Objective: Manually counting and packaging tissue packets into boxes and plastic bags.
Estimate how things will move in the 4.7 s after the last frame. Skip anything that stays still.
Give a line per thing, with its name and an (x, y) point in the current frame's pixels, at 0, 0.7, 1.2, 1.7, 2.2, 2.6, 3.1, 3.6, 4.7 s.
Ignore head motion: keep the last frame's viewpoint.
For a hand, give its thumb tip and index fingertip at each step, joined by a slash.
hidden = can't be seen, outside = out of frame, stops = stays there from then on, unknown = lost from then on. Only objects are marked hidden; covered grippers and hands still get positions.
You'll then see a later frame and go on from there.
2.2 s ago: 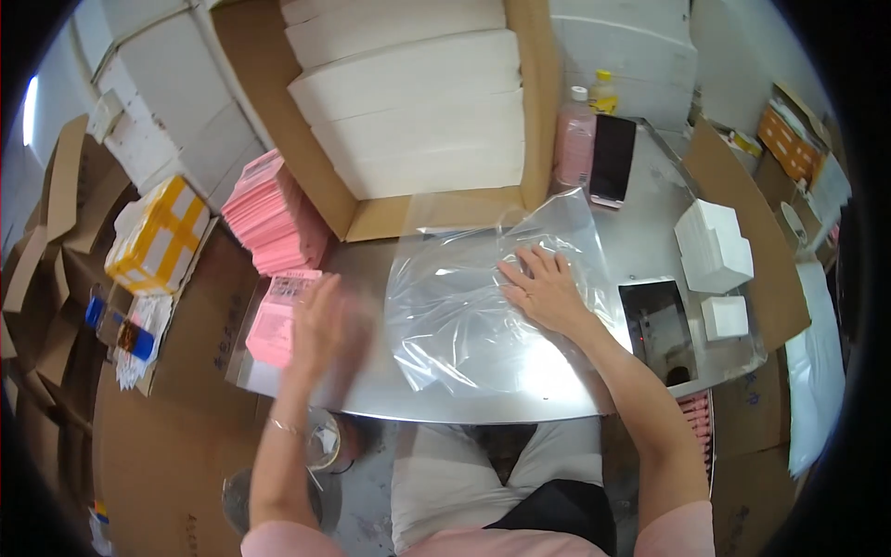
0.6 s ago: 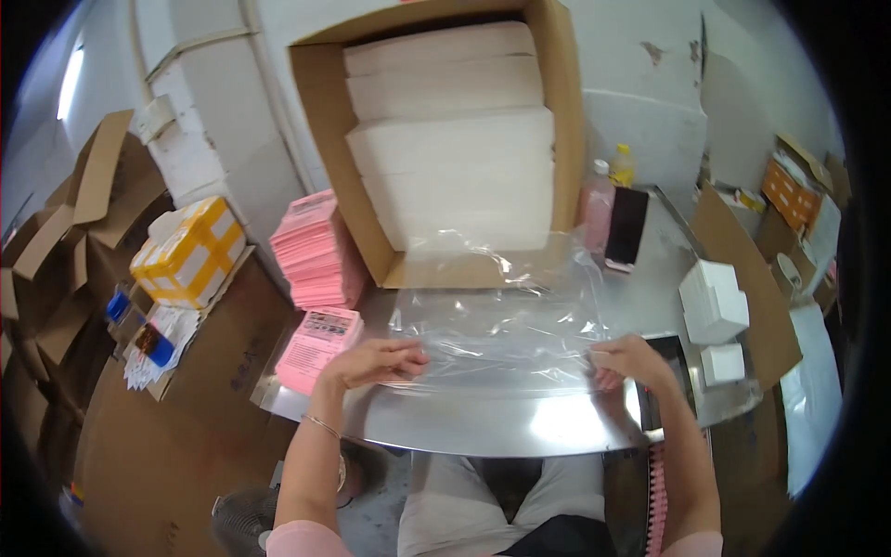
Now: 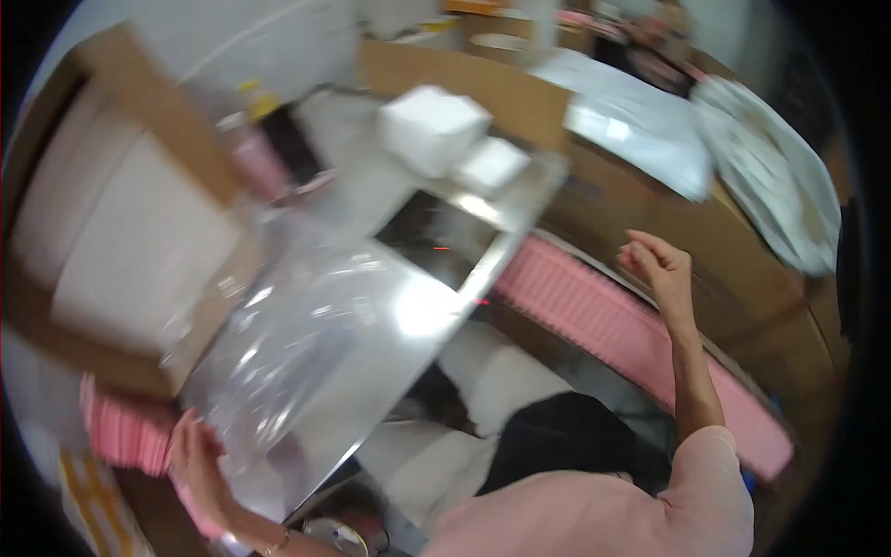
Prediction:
row of pink tissue packets: (620, 329) (620, 329) (616, 353) (618, 351) (618, 351) (619, 350) (613, 346) (619, 373) (323, 401)
left hand: (192, 420)/(195, 408) (654, 420)/(668, 400) (658, 440)/(685, 392) (672, 415)/(668, 358) (655, 386)/(651, 349) (635, 379)/(644, 348) (587, 337)/(573, 309) (613, 356)/(594, 307) (264, 463)/(226, 447)
right hand: (634, 252)/(626, 241) (688, 406)/(725, 402) (691, 402)/(728, 402) (692, 404)/(729, 403) (694, 405)/(730, 404) (695, 404)/(730, 403) (692, 389)/(726, 383) (688, 397)/(732, 396) (353, 356)/(376, 303)

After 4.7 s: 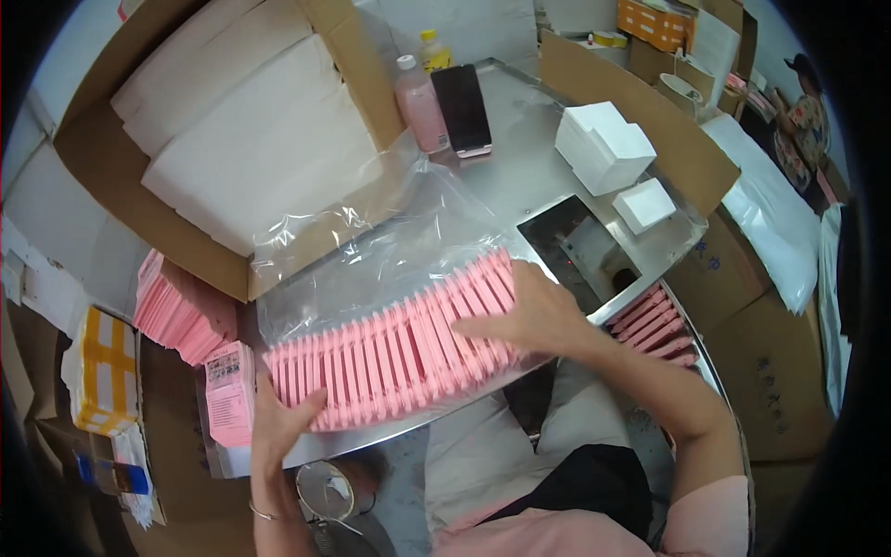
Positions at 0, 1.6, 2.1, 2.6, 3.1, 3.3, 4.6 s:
clear plastic bag: (376, 265) (426, 285) (441, 294) (458, 304) stops
row of pink tissue packets: (397, 355) (414, 263) (453, 286) (498, 311) stops
row of pink tissue packets: (724, 556) (724, 556) (700, 552) outside (690, 476) (696, 464) (700, 458)
small bunch of pink tissue packets: hidden hidden hidden hidden outside (721, 549) (729, 546)
left hand: (320, 395)/(284, 364) (320, 377)/(284, 345) (658, 455)/(683, 443) (666, 530)/(700, 484) (666, 446)/(694, 398) (672, 430)/(684, 379) (669, 417)/(682, 357)
right hand: (466, 328)/(501, 286) (494, 302)/(494, 254) unknown

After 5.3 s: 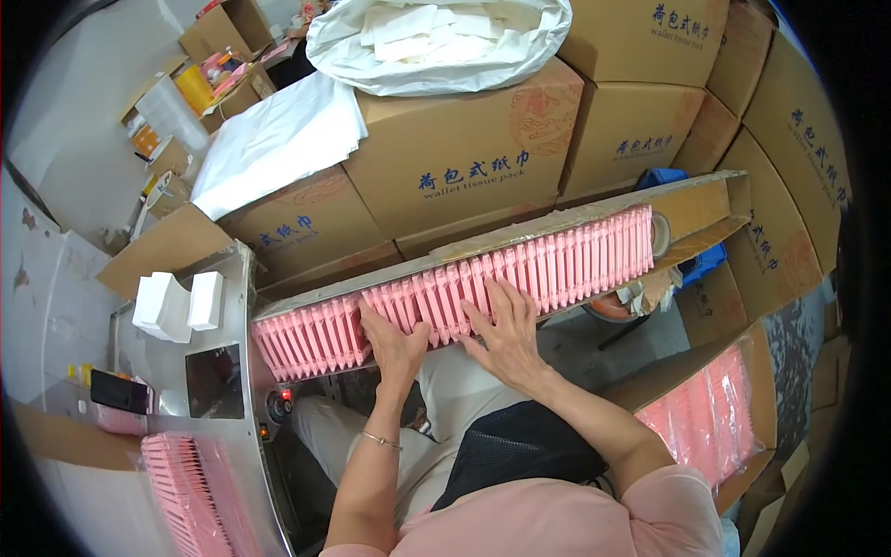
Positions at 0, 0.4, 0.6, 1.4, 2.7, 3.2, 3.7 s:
row of pink tissue packets: (490, 284) (489, 284) (490, 282) (509, 278) (538, 265) (497, 287) (263, 499)
left hand: (417, 326)/(359, 300) (418, 325)/(359, 298) (417, 326)/(358, 299) (412, 324)/(353, 296) (422, 315)/(364, 284) (456, 341)/(389, 303) (335, 540)/outside
right hand: (466, 339)/(471, 303) (468, 335)/(474, 311) (470, 334)/(477, 305) (474, 325)/(486, 304) (520, 276)/(576, 232) (558, 292)/(605, 248) (364, 432)/(330, 346)

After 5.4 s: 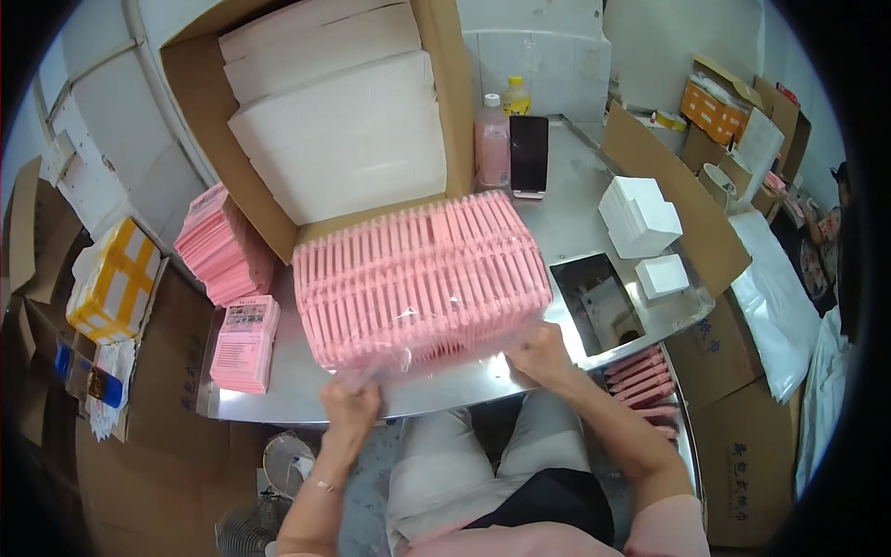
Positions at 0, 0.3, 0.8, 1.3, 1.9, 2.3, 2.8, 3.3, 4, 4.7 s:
clear plastic bag: (422, 299) (426, 301) (433, 257) (436, 257) hidden hidden hidden hidden hidden hidden
row of pink tissue packets: (411, 251) (411, 255) (448, 321) (448, 324) hidden hidden hidden hidden hidden hidden
row of pink tissue packets: (427, 309) (430, 316) (434, 256) (430, 254) hidden hidden hidden hidden hidden hidden
small bunch of pink tissue packets: outside outside outside outside outside outside outside outside (665, 470) hidden
pink printed wrapper: (245, 343) (245, 343) (245, 343) (245, 343) (245, 343) (245, 343) (245, 343) (245, 343) (245, 343) (348, 325)
left hand: (368, 384)/(368, 378) (288, 359)/(297, 354) (261, 199)/(266, 181) (252, 173)/(269, 192) (678, 455)/(708, 422) outside (591, 514)/(605, 513) (610, 466)/(629, 472) (481, 387)/(491, 364) (337, 334)/(307, 312)
right hand: (508, 349)/(509, 342) (616, 246)/(623, 254) (423, 190)/(454, 183) (445, 232)/(450, 218) (689, 549)/(705, 556) unknown

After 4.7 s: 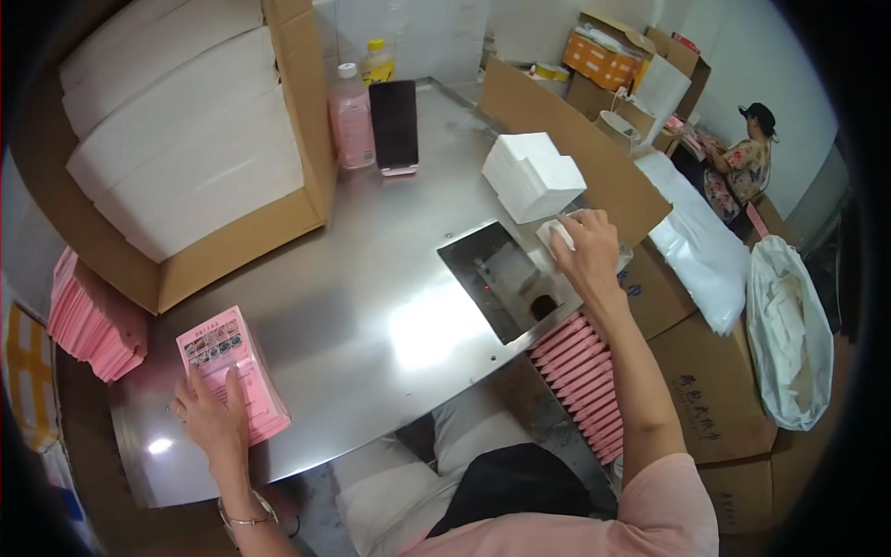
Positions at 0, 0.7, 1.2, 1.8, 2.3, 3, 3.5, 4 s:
pink printed wrapper: (230, 373) (321, 347) (416, 325) (417, 327) (437, 336) (425, 287) (509, 274) hidden
small stack of white tissues: (560, 235) (566, 231) (574, 233) (566, 232) (567, 230) (576, 231) (575, 224) (571, 148)
left hand: (223, 383)/(186, 367) (302, 369)/(301, 365) (442, 377)/(406, 320) (429, 364)/(401, 334) (433, 362)/(429, 335) (438, 373)/(435, 304) (240, 392)/(230, 372) (239, 390)/(230, 385)
right hand: (559, 238)/(562, 226) (561, 241)/(563, 239) (421, 350)/(412, 327) (553, 245)/(557, 244) (565, 243)/(565, 236) (428, 323)/(420, 306) (538, 255)/(559, 238) (554, 171)/(558, 169)

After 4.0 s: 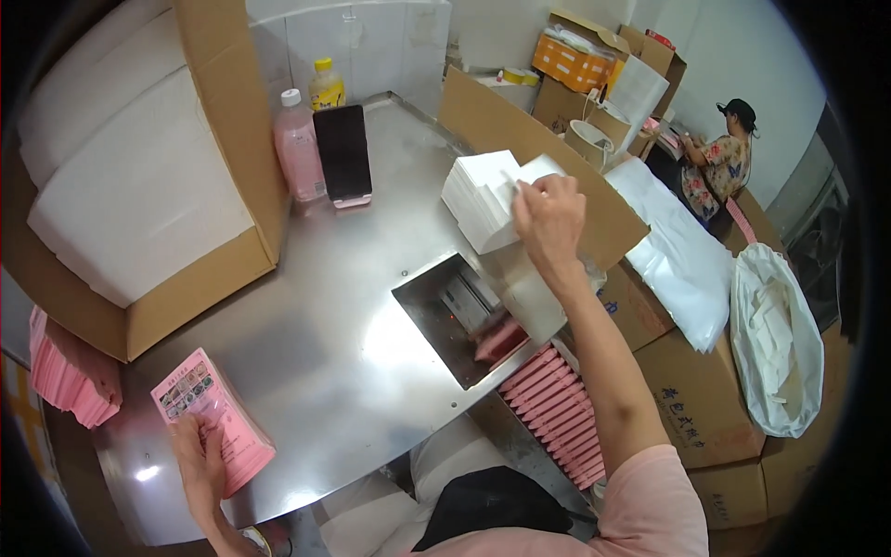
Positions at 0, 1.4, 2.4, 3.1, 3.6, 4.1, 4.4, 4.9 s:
pink printed wrapper: (209, 418) (384, 356) (413, 384) (457, 320) (457, 320) hidden hidden hidden
pink printed wrapper: hidden (210, 419) (210, 419) (210, 419) (203, 408) (414, 378) (403, 359) (382, 370)
tall stack of white tissues: (501, 212) (501, 212) (501, 212) (501, 212) (513, 242) (513, 244) (523, 245) (517, 250)
left hand: (212, 432)/(203, 428) (409, 411)/(369, 355) (414, 415)/(399, 377) (305, 457)/(302, 439) (208, 427)/(204, 420) (409, 412)/(404, 396) (418, 414)/(388, 362) (408, 397)/(377, 365)
right hand: (522, 195)/(527, 192) (399, 373)/(377, 344) (486, 284)/(471, 254) (473, 291)/(483, 283) (508, 253)/(519, 233) (512, 276)/(501, 246) (412, 388)/(391, 363) (514, 253)/(520, 245)

